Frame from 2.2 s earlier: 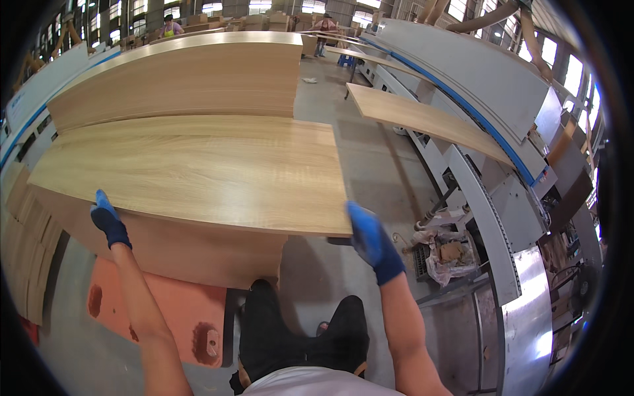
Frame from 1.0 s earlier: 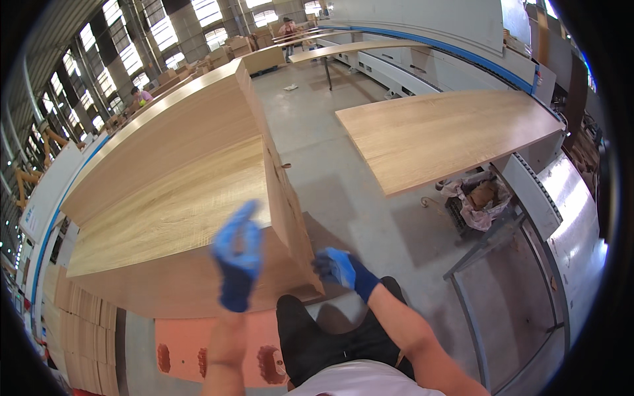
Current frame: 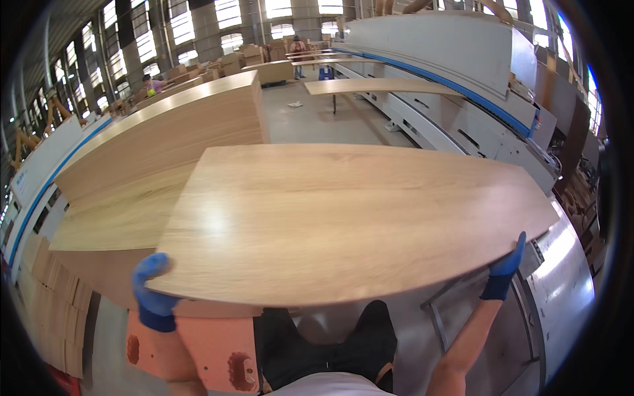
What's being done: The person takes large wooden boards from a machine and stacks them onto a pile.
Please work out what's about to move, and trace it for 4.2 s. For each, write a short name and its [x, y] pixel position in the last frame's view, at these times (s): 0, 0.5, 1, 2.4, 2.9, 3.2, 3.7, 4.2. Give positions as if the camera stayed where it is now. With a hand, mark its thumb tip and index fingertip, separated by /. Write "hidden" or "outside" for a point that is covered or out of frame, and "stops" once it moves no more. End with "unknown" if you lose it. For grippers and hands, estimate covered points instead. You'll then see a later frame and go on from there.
large light wooden board: [357, 218] [276, 226] [189, 219] [167, 197] [167, 197] [167, 197] [167, 197] hidden
large light wooden board: [381, 86] [381, 86] [381, 86] [381, 86] [446, 179] [418, 189] [284, 229] [216, 216]
left hand: [158, 269]/[170, 259] [72, 293]/[82, 286] [106, 259]/[109, 255] [185, 215]/[185, 203] [385, 218]/[393, 221] [321, 245]/[332, 244] [97, 283]/[107, 278] [115, 258]/[113, 258]
right hand: [520, 235]/[508, 223] [217, 316]/[208, 312] [336, 247]/[319, 247] [318, 245]/[307, 249] [465, 232]/[446, 220] [507, 214]/[494, 203] [449, 252]/[440, 240] [283, 283]/[271, 284]

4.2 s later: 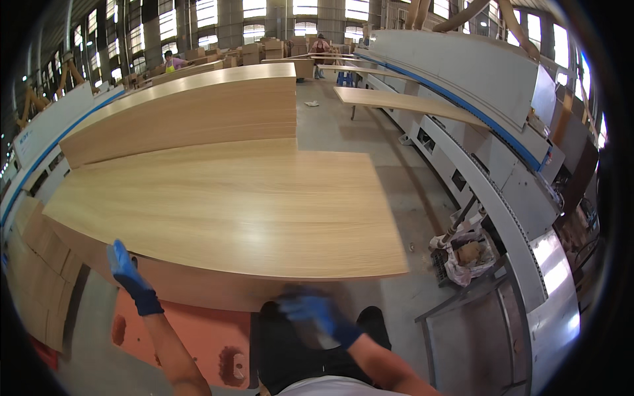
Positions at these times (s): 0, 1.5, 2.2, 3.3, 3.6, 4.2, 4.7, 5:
large light wooden board: [233, 210] [173, 212] [165, 170] [165, 170] [165, 170] hidden hidden hidden
large light wooden board: [411, 103] [411, 103] [469, 168] [292, 195] [226, 214] [197, 196] [182, 194] [175, 193]
left hand: [117, 242]/[114, 240] [88, 235]/[83, 229] [392, 237]/[389, 243] [120, 289]/[123, 292] [114, 301]/[113, 305] [161, 273]/[168, 287] [120, 248]/[128, 269] [110, 244]/[118, 264]
right hand: [303, 292]/[287, 290] [332, 224]/[320, 224] [477, 240]/[467, 236] [409, 283]/[387, 286] [340, 272]/[330, 269] [393, 236]/[387, 244] [322, 242]/[321, 251] [296, 246]/[306, 259]

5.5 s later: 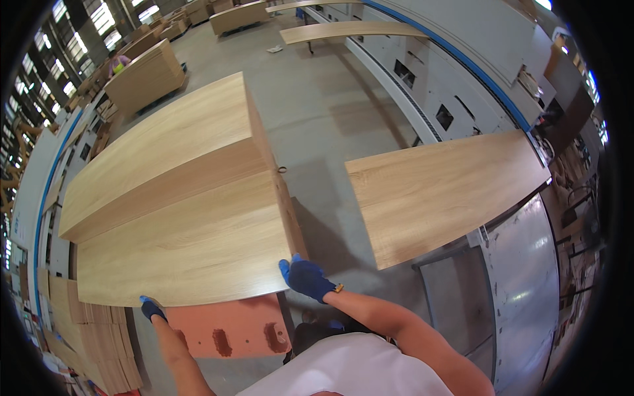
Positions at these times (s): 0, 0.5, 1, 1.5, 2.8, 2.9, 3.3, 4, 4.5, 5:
large light wooden board: [446, 193] [458, 199] [446, 204] [329, 265] [225, 260] [210, 258] [189, 247] [177, 247] [188, 256] [188, 256]
large light wooden board: [352, 31] [352, 31] [352, 31] [352, 31] [352, 31] [352, 31] [352, 31] [352, 31] [352, 31] [441, 211]
left hand: [140, 292]/[150, 295] [370, 249]/[357, 245] [365, 274]/[365, 278] [202, 331]/[211, 336] [170, 312]/[175, 306] [172, 307]/[175, 301] [167, 297]/[167, 300] [149, 293]/[159, 300] [345, 257]/[326, 246] [356, 281]/[356, 270]
right hand: [284, 262]/[297, 265] [412, 277]/[403, 282] [483, 242]/[481, 232] [416, 285]/[403, 281] [420, 228]/[421, 233] [394, 237]/[395, 243] [315, 249]/[316, 245] [281, 256]/[295, 247] [376, 295]/[362, 296] [485, 245]/[481, 236]

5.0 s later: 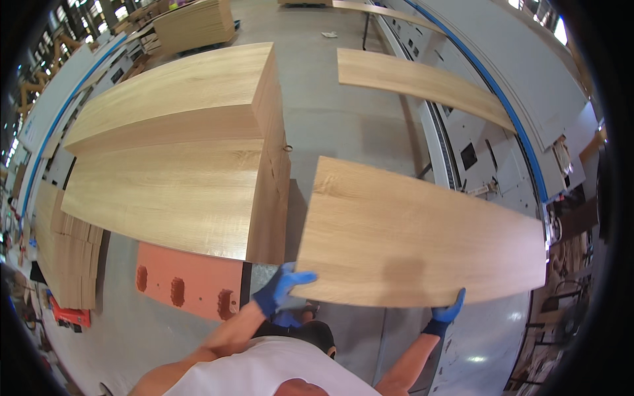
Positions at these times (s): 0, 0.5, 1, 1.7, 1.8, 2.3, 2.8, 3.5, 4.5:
large light wooden board: [421, 240] [285, 253] [223, 222] [175, 196] [174, 191] [164, 193] [163, 198] stops
large light wooden board: [426, 82] [426, 82] [426, 82] [426, 82] [426, 82] [426, 82] [426, 82] [424, 227] [228, 224]
left hand: [314, 277]/[319, 267] [177, 283]/[187, 274] [105, 266]/[106, 263] [129, 229]/[132, 233] [122, 224]/[124, 231] [107, 219]/[113, 231] [220, 245]/[224, 230] [328, 264]/[332, 250] [115, 256]/[120, 250]
right hand: [458, 293]/[457, 281] [412, 313]/[406, 300] [227, 278]/[220, 265] [330, 237]/[329, 239] [312, 233]/[314, 232] [262, 231]/[272, 231] [367, 292]/[360, 287] [503, 271]/[498, 264] [227, 335]/[224, 327]

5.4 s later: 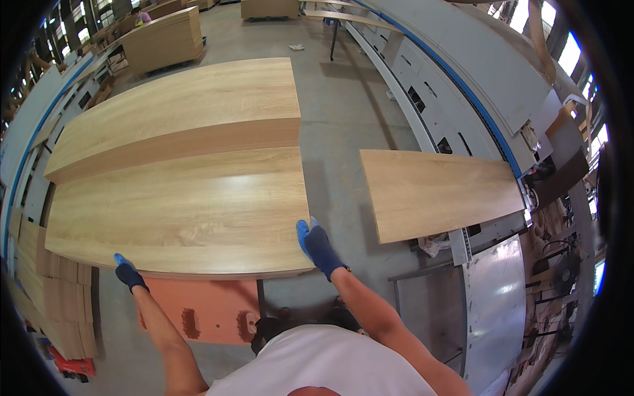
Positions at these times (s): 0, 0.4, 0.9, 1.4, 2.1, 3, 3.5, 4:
large light wooden board: [441, 191] [441, 191] [463, 209] [440, 227] [320, 260] [196, 222] [178, 219] [179, 212]
left hand: [117, 250]/[126, 262] [133, 245]/[122, 241] [367, 249]/[373, 252] [368, 277]/[365, 269] [141, 296]/[144, 294] [151, 264]/[150, 268] [117, 253]/[124, 264] [121, 250]/[114, 249]
right hand: [303, 222]/[309, 218] [309, 231]/[305, 227] [451, 268]/[439, 267] [469, 262]/[468, 255] [391, 282]/[380, 277] [340, 223]/[337, 221] [290, 233]/[299, 229] [330, 250]/[325, 248]

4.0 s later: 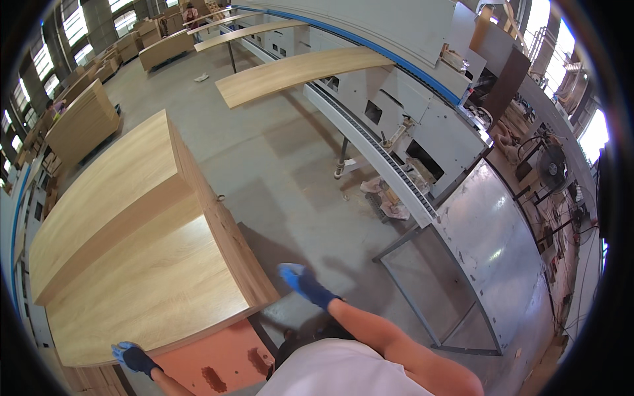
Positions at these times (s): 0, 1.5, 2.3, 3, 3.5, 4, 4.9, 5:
large light wooden board: [302, 71] [353, 126] [382, 180] [336, 238] [241, 309] [156, 319] [129, 298] [128, 297]
left hand: [119, 343]/[114, 345] [277, 191]/[276, 195] [340, 259]/[339, 253] [288, 332]/[285, 317] [175, 391]/[172, 379] [161, 372]/[161, 364] [113, 349]/[119, 355] [111, 345]/[115, 354]
right hand: [284, 270]/[281, 269] [412, 207]/[422, 196] [411, 214]/[396, 212] [438, 228]/[427, 222] [405, 252]/[389, 250] [347, 218]/[347, 206] [229, 269]/[240, 267] [229, 269]/[238, 263]

